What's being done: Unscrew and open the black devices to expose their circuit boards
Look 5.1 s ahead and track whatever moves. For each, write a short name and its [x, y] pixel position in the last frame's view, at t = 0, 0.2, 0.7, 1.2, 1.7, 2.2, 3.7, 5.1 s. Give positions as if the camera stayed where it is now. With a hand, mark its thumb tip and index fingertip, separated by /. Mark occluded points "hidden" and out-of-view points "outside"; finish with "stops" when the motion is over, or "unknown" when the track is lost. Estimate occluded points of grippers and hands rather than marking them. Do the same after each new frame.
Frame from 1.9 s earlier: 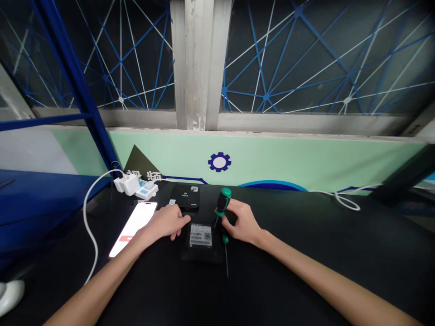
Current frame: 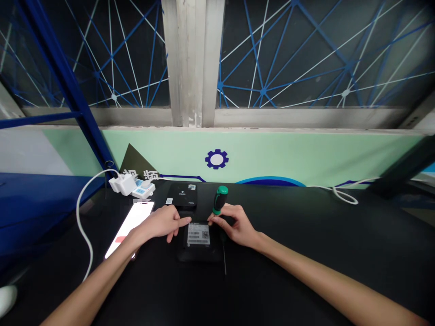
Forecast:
green and black screwdriver: [219, 201] [219, 200] [219, 202] [219, 201] [218, 199] [219, 201] [217, 196] [232, 215]

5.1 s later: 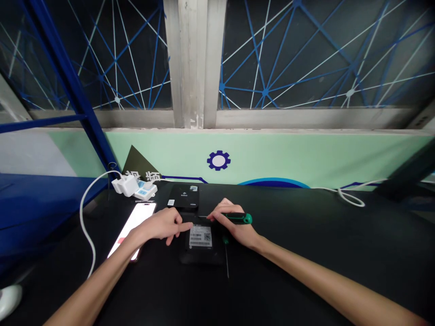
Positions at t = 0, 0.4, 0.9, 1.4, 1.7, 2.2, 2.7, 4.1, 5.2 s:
green and black screwdriver: [235, 217] [238, 213] [239, 206] [252, 199] [243, 201] [239, 216] [235, 227] [223, 230] [223, 230]
green and black screwdriver: [226, 239] [226, 239] [226, 239] [226, 239] [226, 239] [226, 239] [226, 239] [223, 214] [224, 191]
black device cover with white label: [200, 240] [201, 240] [198, 249] [191, 249] [193, 245] [195, 243] stops
left hand: [198, 227]/[175, 239] [196, 236]/[176, 236] [193, 239]/[180, 231] [195, 227]/[199, 226] [196, 222]/[197, 223] [199, 222]/[199, 221] [198, 229]/[201, 221] [196, 229]/[201, 221] [194, 228]/[199, 220]
right hand: [212, 211]/[210, 223] [217, 204]/[216, 216] [220, 199]/[226, 203] [239, 188]/[245, 201] [238, 181]/[241, 192] [229, 197]/[231, 203] [225, 208]/[230, 213] [223, 225]/[216, 196] [220, 199]/[229, 174]

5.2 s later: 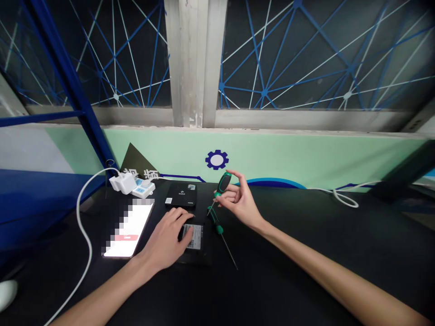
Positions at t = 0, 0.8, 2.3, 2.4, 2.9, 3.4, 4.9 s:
green and black screwdriver: [220, 189] [214, 190] [214, 191] [214, 191] [227, 190] [227, 224] [231, 235]
left hand: [191, 226]/[196, 218] [192, 226]/[197, 218] [190, 227]/[196, 220] [191, 228]/[196, 221] [191, 228]/[194, 221] [190, 225]/[194, 218] [180, 215]/[183, 215]
right hand: [217, 198]/[227, 172] [207, 198]/[217, 171] [209, 197]/[218, 176] [210, 198]/[218, 176] [222, 186]/[228, 172] [215, 206]/[218, 206] [213, 210]/[220, 209]

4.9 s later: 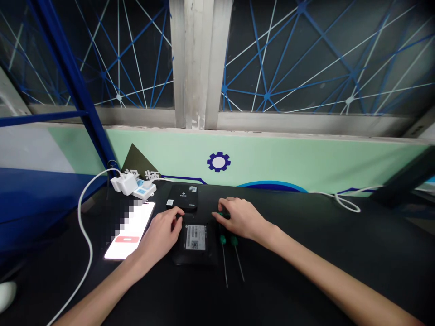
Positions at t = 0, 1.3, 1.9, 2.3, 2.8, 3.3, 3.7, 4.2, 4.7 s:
black device cover with white label: [195, 241] [198, 238] [196, 204] [187, 198] stops
left hand: [182, 217]/[185, 217] [179, 224]/[176, 226] [176, 232]/[170, 241] [174, 231]/[169, 241] [174, 231]/[167, 241] [174, 231]/[167, 241] stops
right hand: [215, 213]/[222, 212] [213, 264]/[209, 230] [202, 222]/[212, 207] [191, 213]/[201, 200] [194, 205]/[198, 192] [210, 235]/[213, 232] [209, 233]/[206, 227] [212, 235]/[213, 236] [211, 238]/[214, 236]

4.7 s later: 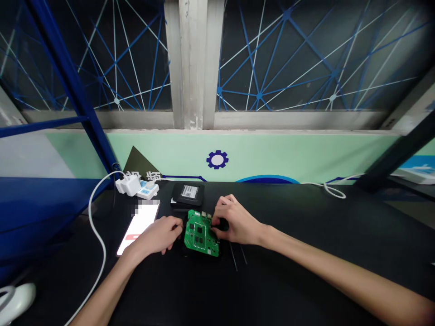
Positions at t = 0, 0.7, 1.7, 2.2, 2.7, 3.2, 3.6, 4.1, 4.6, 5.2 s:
black device cover with white label: [189, 194] [189, 194] [189, 194] [189, 194] [189, 194] [189, 194] [189, 194] [189, 194] [191, 195] [206, 225]
green circuit board: [201, 234] [205, 231] [218, 214] [207, 227] [202, 232] [201, 237] stops
black device base shell: [189, 250] [189, 238] [201, 237] [194, 238] [188, 244] hidden hidden hidden hidden hidden
right hand: [216, 230]/[218, 228] [214, 226]/[215, 224] [219, 211]/[221, 215] [214, 223]/[217, 224] [214, 228]/[215, 227] [215, 231]/[215, 229] [214, 231]/[214, 227] [194, 207]/[196, 186] [192, 208]/[196, 188] [216, 247]/[219, 221]

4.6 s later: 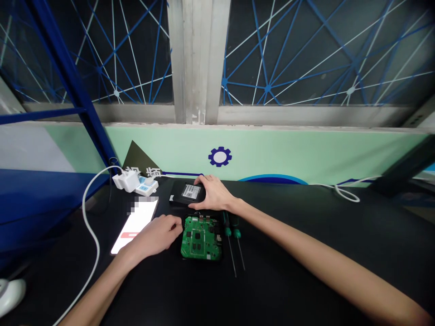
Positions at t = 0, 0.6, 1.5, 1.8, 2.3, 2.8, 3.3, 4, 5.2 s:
black device cover with white label: [190, 193] [205, 226] [201, 236] stops
left hand: [180, 227]/[172, 237] [180, 227]/[174, 238] [179, 227]/[172, 238] [185, 219]/[177, 234] [193, 242]/[191, 211] [194, 257]/[190, 213] stops
right hand: [191, 207]/[197, 186] [215, 249]/[219, 222] [210, 267]/[217, 233] [209, 268]/[218, 233] [213, 263]/[217, 236] [213, 267]/[217, 235] [212, 266]/[217, 237] [211, 268]/[222, 244] [224, 239]/[218, 209]

